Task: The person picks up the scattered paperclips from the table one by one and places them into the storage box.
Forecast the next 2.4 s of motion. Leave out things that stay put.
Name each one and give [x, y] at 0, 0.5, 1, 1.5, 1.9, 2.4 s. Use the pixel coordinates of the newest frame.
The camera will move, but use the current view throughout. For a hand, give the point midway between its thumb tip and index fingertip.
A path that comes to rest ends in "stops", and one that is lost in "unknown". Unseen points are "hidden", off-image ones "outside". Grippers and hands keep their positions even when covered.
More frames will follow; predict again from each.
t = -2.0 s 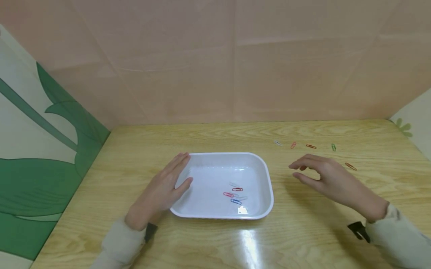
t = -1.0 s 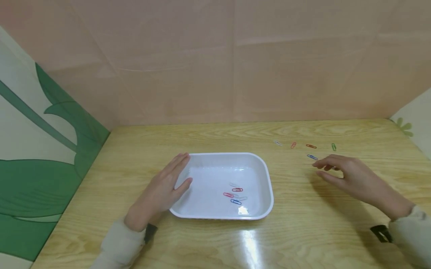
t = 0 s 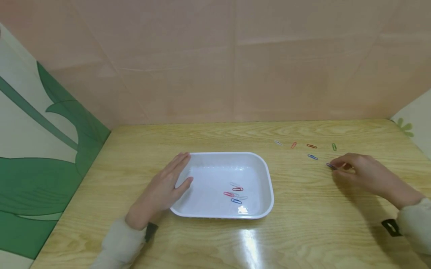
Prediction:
blue paperclip: [331, 166] [330, 168] [329, 171] [326, 170] [318, 165] [306, 165]
right hand: [340, 170] [339, 171] [339, 173] [335, 172] [328, 167] [317, 168]

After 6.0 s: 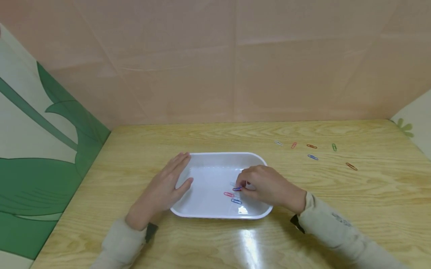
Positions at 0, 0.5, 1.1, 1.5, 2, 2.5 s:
right hand: [248, 190] [248, 191] [248, 192] [247, 189] [251, 179] [267, 169]

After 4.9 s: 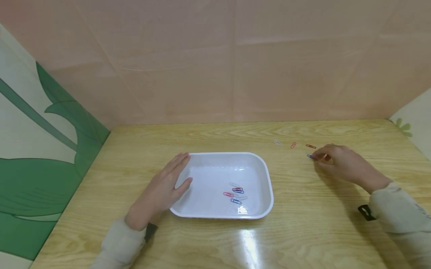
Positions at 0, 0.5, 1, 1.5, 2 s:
blue paperclip: [312, 157] [309, 159] [308, 161] [308, 162] [303, 159]
right hand: [322, 162] [320, 162] [318, 163] [317, 165] [312, 163]

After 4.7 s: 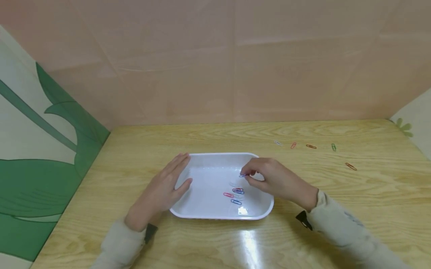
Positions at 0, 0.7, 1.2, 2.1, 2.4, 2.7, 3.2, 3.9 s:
blue paperclip: [243, 176] [239, 179] [239, 182] [239, 187] stops
right hand: [252, 178] [247, 181] [247, 185] [247, 185] [246, 183] [247, 178] [258, 170] [277, 168]

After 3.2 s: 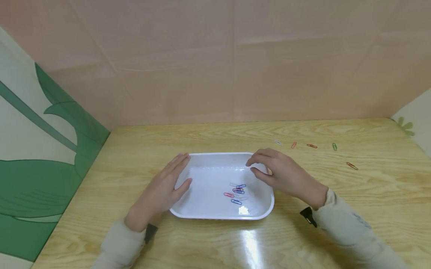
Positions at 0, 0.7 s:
right hand: [258, 170] [278, 168]

